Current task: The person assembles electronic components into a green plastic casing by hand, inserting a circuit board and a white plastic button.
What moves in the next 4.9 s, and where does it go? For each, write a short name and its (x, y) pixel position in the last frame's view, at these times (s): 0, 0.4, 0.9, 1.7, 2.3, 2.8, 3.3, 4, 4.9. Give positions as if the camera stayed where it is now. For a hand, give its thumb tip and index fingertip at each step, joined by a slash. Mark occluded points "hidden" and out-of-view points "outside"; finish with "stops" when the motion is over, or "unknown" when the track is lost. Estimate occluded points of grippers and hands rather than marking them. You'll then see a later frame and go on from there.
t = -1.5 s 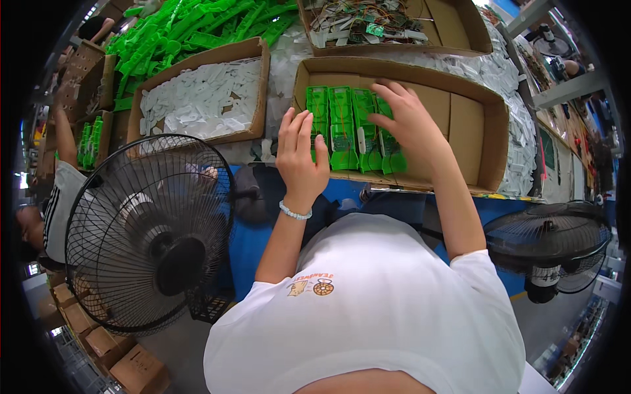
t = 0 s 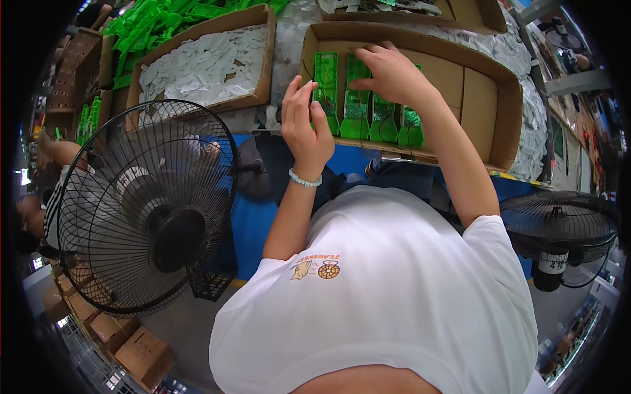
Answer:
left hand: (313, 103)/(312, 83) (304, 108)/(301, 82) (301, 111)/(297, 84) (302, 110)/(301, 87) (303, 111)/(304, 88) (305, 109)/(304, 87) (307, 112)/(307, 91) stops
right hand: (355, 85)/(355, 52) (351, 87)/(352, 49) (341, 93)/(332, 51) (391, 91)/(393, 56) (413, 94)/(421, 67) (413, 93)/(419, 64) (429, 23)/(432, 7) outside outside

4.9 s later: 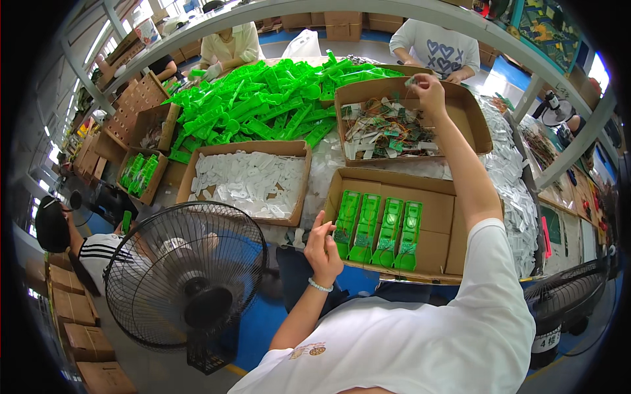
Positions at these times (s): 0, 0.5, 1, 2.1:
small circuit board with wires: (410, 91) (430, 102) (402, 235) hidden
left hand: (328, 236)/(331, 224) (334, 229)/(335, 215) (390, 232)/(394, 210) (299, 282)/(304, 279)
right hand: (410, 86)/(415, 77) (445, 64)/(443, 56) (414, 213)/(410, 202) (373, 269)/(373, 263)

